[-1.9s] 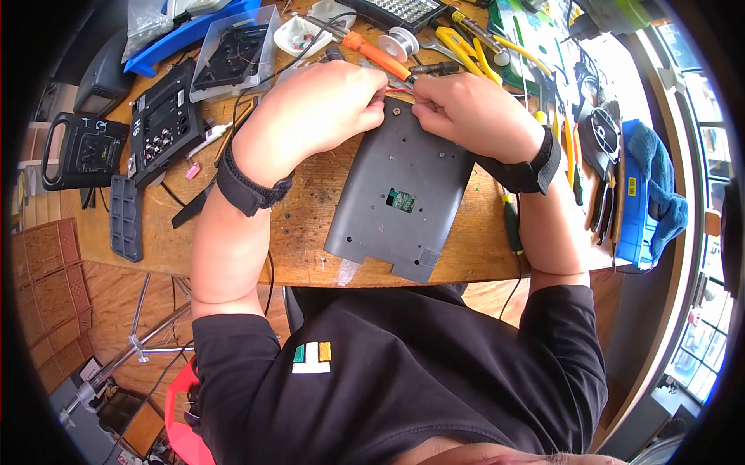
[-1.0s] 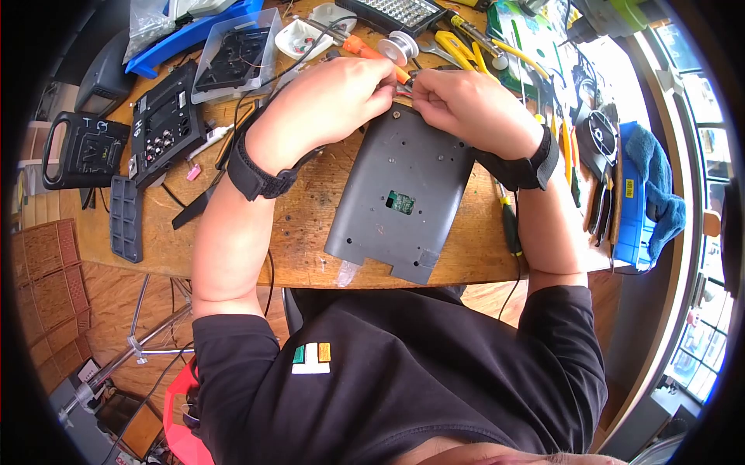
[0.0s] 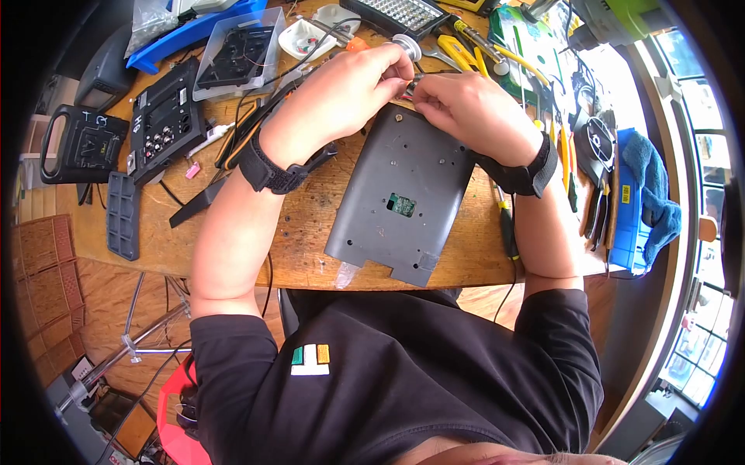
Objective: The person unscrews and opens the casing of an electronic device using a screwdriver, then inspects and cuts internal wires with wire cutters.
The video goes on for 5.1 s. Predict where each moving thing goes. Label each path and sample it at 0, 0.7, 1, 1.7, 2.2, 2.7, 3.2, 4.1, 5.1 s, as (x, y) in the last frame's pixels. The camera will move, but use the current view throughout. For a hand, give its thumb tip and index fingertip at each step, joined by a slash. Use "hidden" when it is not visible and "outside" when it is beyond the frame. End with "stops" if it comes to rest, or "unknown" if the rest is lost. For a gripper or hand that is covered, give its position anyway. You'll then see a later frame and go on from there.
thin orange wire: (407, 81) (404, 73) (403, 71) (413, 64) (430, 71) (431, 72) (435, 69) (445, 67) (455, 55)
left hand: (397, 82)/(400, 74) (400, 81)/(409, 73) (400, 78)/(409, 71) (402, 53)/(407, 46) (417, 57)/(418, 48) (424, 71)/(422, 46) (428, 71)/(427, 43) (428, 57)/(430, 24) (433, 58)/(431, 20)
right hand: (424, 104)/(426, 98) (420, 99)/(427, 93) (420, 100)/(429, 92) (423, 88)/(432, 81) (439, 75)/(448, 66) (438, 76)/(448, 70) (441, 79)/(451, 71) (449, 79)/(455, 71) (465, 64)/(478, 64)

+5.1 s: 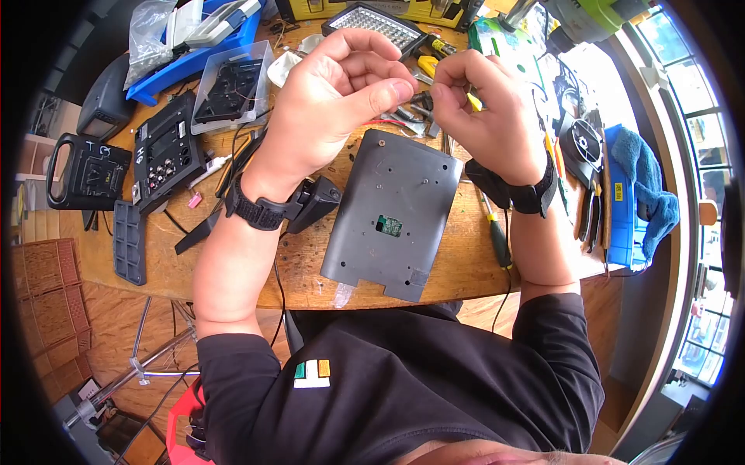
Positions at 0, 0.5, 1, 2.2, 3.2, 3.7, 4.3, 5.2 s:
thin orange wire: (421, 81) (401, 79) (391, 105) (384, 129) hidden hidden hidden (380, 132)
left hand: (399, 88)/(396, 51) (394, 90)/(395, 70) (375, 107)/(377, 97) (354, 133)/(361, 128) (366, 158)/(371, 139) (364, 158)/(369, 139) (365, 157)/(370, 138) (370, 145)/(377, 121)
right hand: (433, 88)/(444, 86) (443, 99)/(450, 89) (440, 116)/(437, 115) (404, 135)/(405, 126) (399, 165)/(398, 157) (398, 165)/(396, 156) (397, 167)/(395, 158) (395, 146)/(395, 137)

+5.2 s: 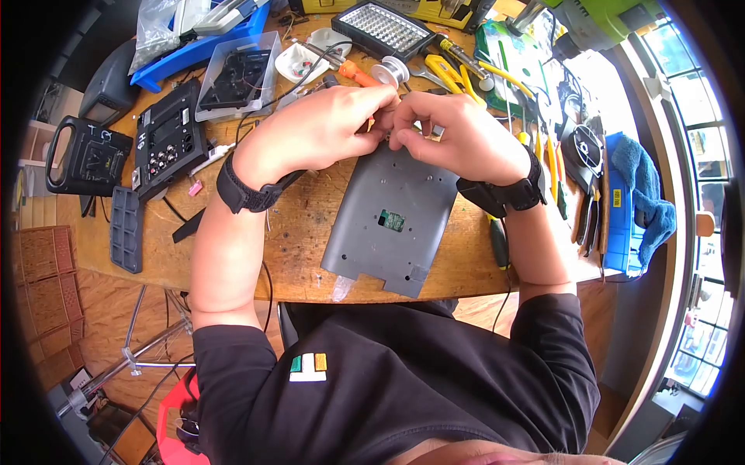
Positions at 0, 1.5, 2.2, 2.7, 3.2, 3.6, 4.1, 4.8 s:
thin orange wire: (388, 126) (392, 123) (382, 126) (377, 126) (377, 125) (379, 126) (375, 122) (346, 114)
left hand: (377, 138)/(385, 115) (363, 145)/(366, 131) (365, 145)/(367, 132) (372, 138)/(371, 127) (374, 139)/(374, 127) (373, 139)/(372, 127) (366, 128)/(369, 117) (365, 131)/(375, 118)

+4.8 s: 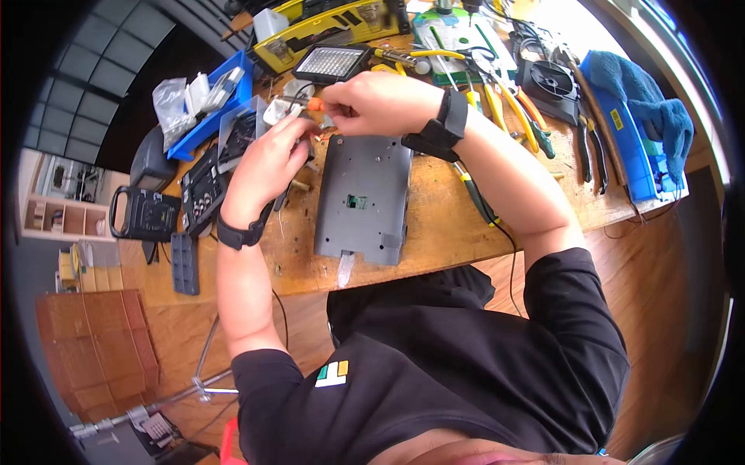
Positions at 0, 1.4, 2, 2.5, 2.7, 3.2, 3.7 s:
left hand: (307, 142)/(312, 131) (302, 176)/(307, 167) (276, 265)/(269, 269) (293, 307)/(292, 302) (290, 309)/(289, 306) (240, 300)/(239, 303) (217, 308)/(217, 302)
right hand: (341, 123)/(343, 115) (333, 143)/(337, 135) (342, 130)/(345, 123) (330, 110)/(324, 99) (366, 104)/(372, 97) (511, 123)/(518, 149) (495, 139)/(508, 146)

